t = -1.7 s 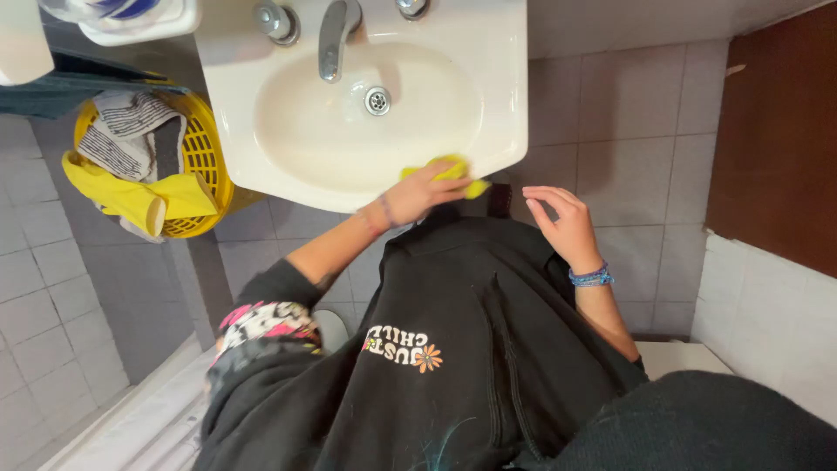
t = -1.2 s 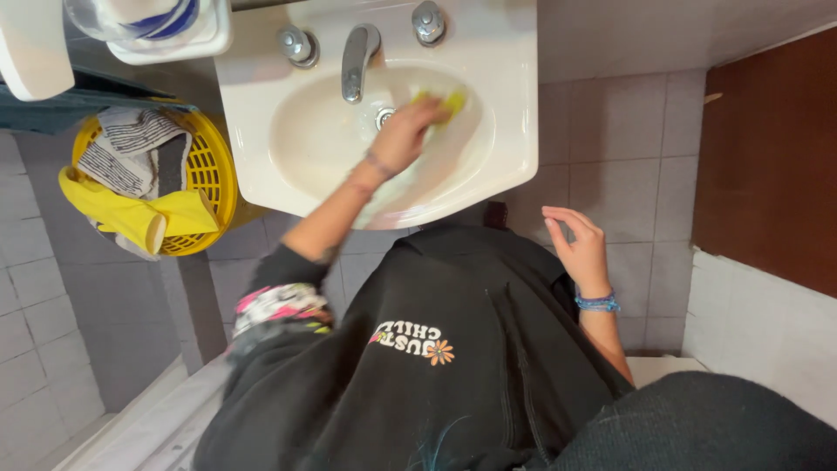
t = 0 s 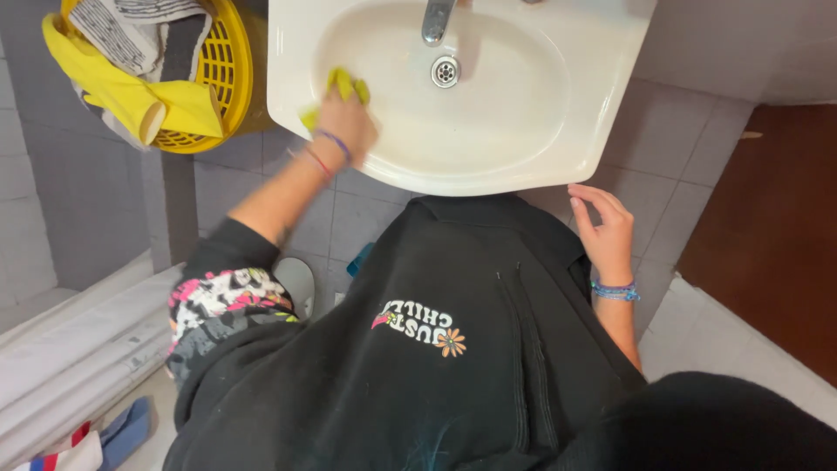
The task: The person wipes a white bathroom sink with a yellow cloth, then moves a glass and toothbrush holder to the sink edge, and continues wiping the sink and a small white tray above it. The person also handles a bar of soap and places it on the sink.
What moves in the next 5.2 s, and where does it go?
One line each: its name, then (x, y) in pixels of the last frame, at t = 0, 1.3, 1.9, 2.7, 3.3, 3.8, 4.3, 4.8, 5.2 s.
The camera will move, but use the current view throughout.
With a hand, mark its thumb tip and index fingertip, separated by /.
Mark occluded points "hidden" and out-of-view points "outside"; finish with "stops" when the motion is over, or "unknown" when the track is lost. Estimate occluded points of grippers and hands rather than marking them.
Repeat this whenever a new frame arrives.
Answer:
yellow cloth: (340, 94) (447, 105) (414, 77) (431, 78) (445, 78) (379, 51) (438, 42) (537, 131) (423, 164)
left hand: (365, 121)/(355, 85) (439, 89)/(453, 78) (391, 67)/(415, 39) (439, 58)/(444, 42) (437, 50)/(441, 37) (371, 45)/(354, 40) (434, 23)/(414, 33) (531, 103)/(523, 103) (430, 161)/(429, 150)
right hand: (576, 197)/(575, 190) (578, 198)/(575, 190) outside outside outside outside (609, 200)/(592, 199) (588, 183)/(574, 183) (586, 175)/(576, 175)

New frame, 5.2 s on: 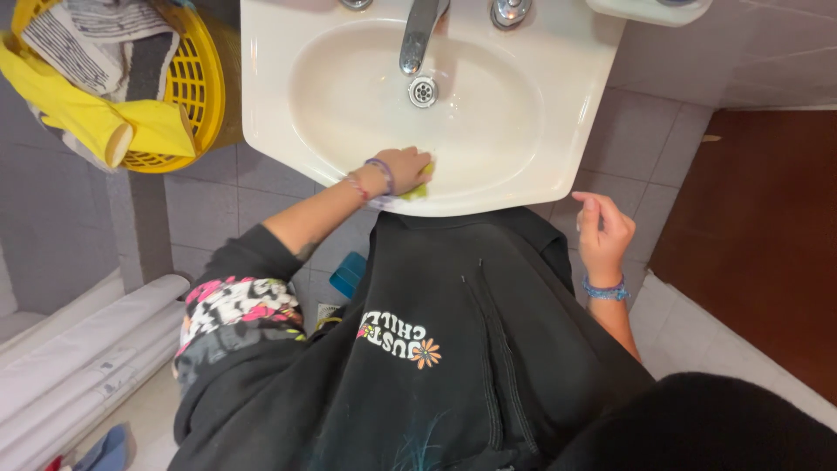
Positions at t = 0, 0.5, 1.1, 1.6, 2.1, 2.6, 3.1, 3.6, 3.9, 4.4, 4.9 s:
yellow cloth: (421, 181) (502, 106) (484, 105) (440, 122) (402, 126) (385, 56) (444, 75) (450, 69) (522, 99) (555, 38) (547, 153)
left hand: (428, 178)/(426, 166) (492, 111)/(502, 98) (481, 117)/(490, 107) (427, 134)/(439, 133) (396, 140)/(402, 134) (393, 50)/(377, 57) (432, 58)/(440, 55) (455, 86)/(447, 67) (516, 118)/(526, 99) (561, 68)/(576, 33) (555, 183)/(577, 171)
right hand: (589, 197)/(579, 196) (593, 211)/(584, 209) (592, 210)/(587, 209) (588, 218)/(584, 216) (578, 207)/(574, 204) (573, 203)/(570, 201) (567, 178)/(566, 174) (558, 161)/(561, 150) (566, 165)/(570, 155) (606, 187)/(610, 177) (609, 194)/(614, 186)

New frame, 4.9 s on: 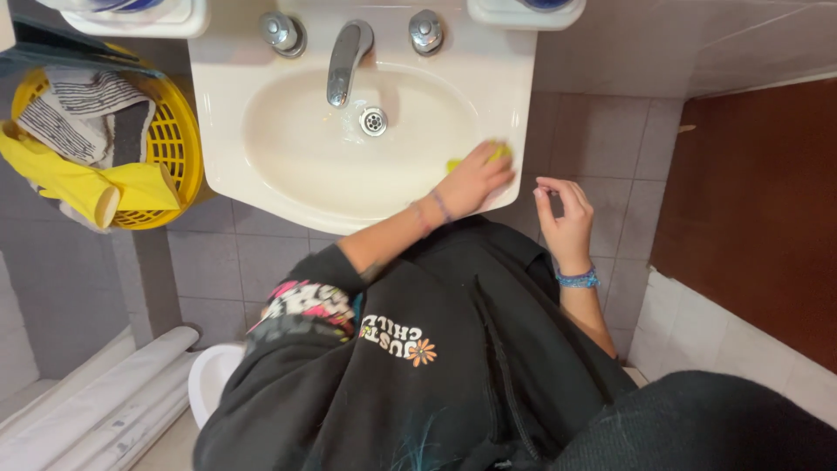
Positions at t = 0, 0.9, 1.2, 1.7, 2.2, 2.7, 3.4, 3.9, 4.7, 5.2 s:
yellow cloth: (484, 158) (438, 191) (420, 158) (394, 201) (370, 190) (348, 180) (320, 129) (298, 91) (384, 130) (423, 145)
left hand: (496, 186)/(515, 172) (422, 204)/(447, 197) (416, 166)/(426, 149) (406, 219)/(404, 209) (327, 125)/(355, 107) (344, 189)/(350, 182) (345, 191)/(342, 193) (324, 120)/(322, 117) (385, 139)/(382, 118) (428, 158)/(436, 155)
right hand: (540, 188)/(543, 180) (531, 181)/(532, 172) (525, 173)/(525, 165) (496, 169)/(495, 163) (461, 204)/(462, 197) (409, 181)/(410, 175) (443, 177)/(444, 170) (451, 176)/(452, 169) (450, 181)/(449, 175) (456, 194)/(456, 188)

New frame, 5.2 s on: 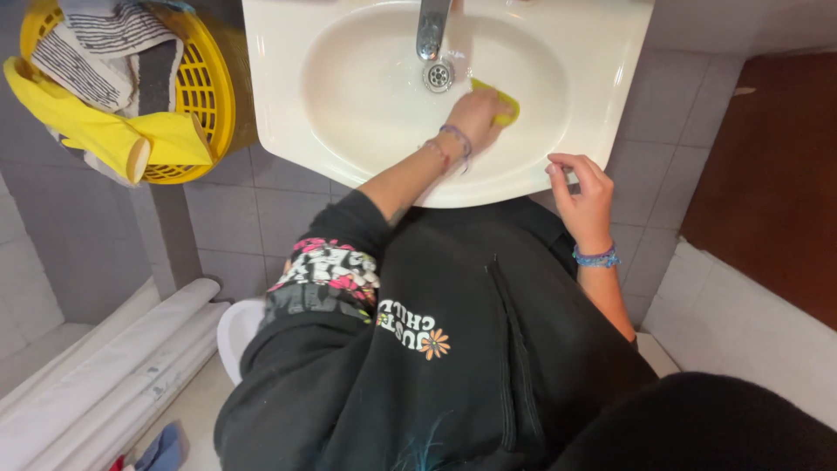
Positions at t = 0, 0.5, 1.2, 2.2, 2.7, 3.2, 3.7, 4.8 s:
yellow cloth: (497, 105) (487, 151) (473, 175) (502, 177) (593, 53) (572, 136) (267, 68) outside
left hand: (502, 119)/(510, 116) (483, 175)/(494, 164) (470, 194)/(486, 178) (485, 218)/(506, 198) (594, 17)/(601, 0) (542, 180)/(568, 155) (283, 110)/(274, 73) outside
right hand: (553, 166)/(554, 160) (566, 165)/(568, 157) (571, 162)/(572, 156) (608, 172)/(608, 166) (690, 207)/(691, 202) (660, 170)/(659, 165) (569, 182)/(567, 175) (574, 199)/(573, 193)

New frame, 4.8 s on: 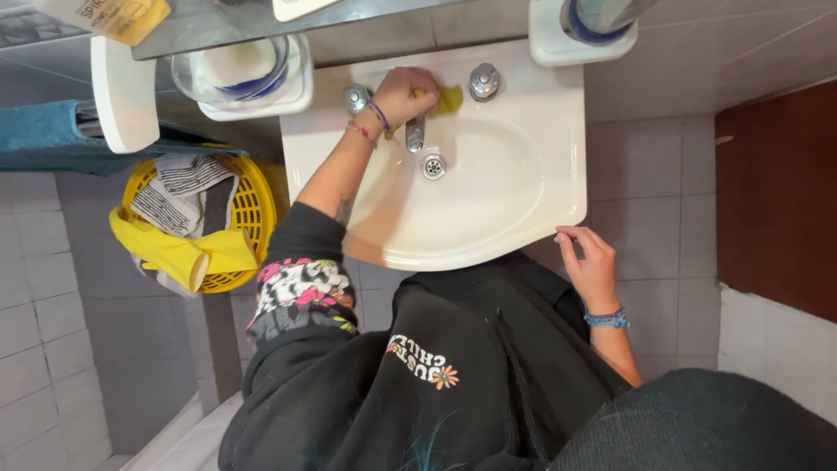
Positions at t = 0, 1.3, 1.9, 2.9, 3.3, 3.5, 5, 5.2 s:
yellow cloth: (438, 99) (475, 185) (347, 106) (366, 177) (373, 199) (379, 205) (423, 186) (336, 176)
left hand: (436, 98)/(436, 99) (472, 193)/(485, 170) (358, 139)/(362, 116) (377, 176)/(373, 154) (405, 222)/(395, 207) (399, 217)/(400, 199) (438, 191)/(424, 184) (377, 195)/(368, 166)
right hand: (561, 233)/(559, 229) (601, 232)/(601, 225) (580, 232)/(578, 225) (567, 226)/(565, 221) (549, 210)/(549, 203) (514, 196)/(513, 190) (553, 217)/(553, 211) (545, 217)/(545, 211)

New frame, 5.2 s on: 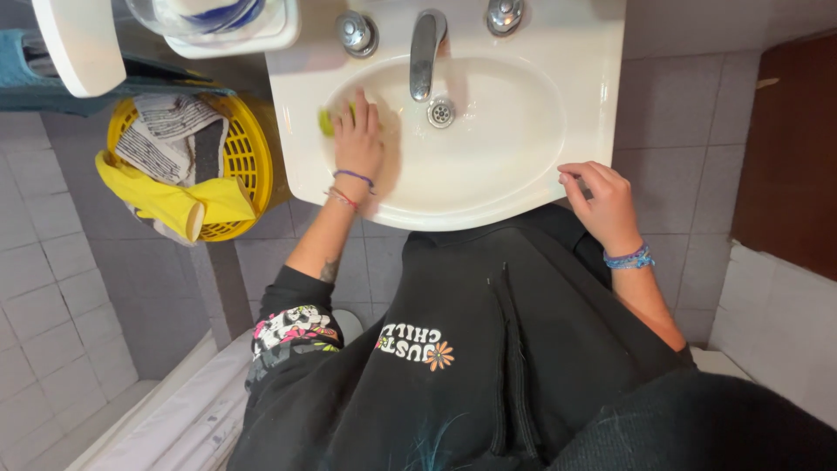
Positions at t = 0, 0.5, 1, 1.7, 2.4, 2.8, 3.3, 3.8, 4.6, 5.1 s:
yellow cloth: (332, 120) (409, 183) (488, 129) (483, 182) (488, 116) (473, 110) (454, 103) (453, 112) (451, 125) (424, 114)
left hand: (378, 142)/(368, 108) (407, 190)/(402, 176) (478, 134)/(492, 126) (478, 187)/(484, 176) (489, 123)/(492, 119) (394, 110)/(385, 94) (453, 109)/(458, 99) (431, 103)/(429, 97) (447, 118)/(444, 116) (431, 126)/(433, 116)
right hand: (565, 176)/(565, 170) (563, 172)/(565, 167) (568, 168)/(569, 163) (591, 181)/(592, 177) (585, 182)/(586, 177) (572, 178)/(573, 174) (573, 180)/(574, 176) (578, 179)/(580, 173) (558, 179)/(557, 174) (555, 180)/(556, 176)

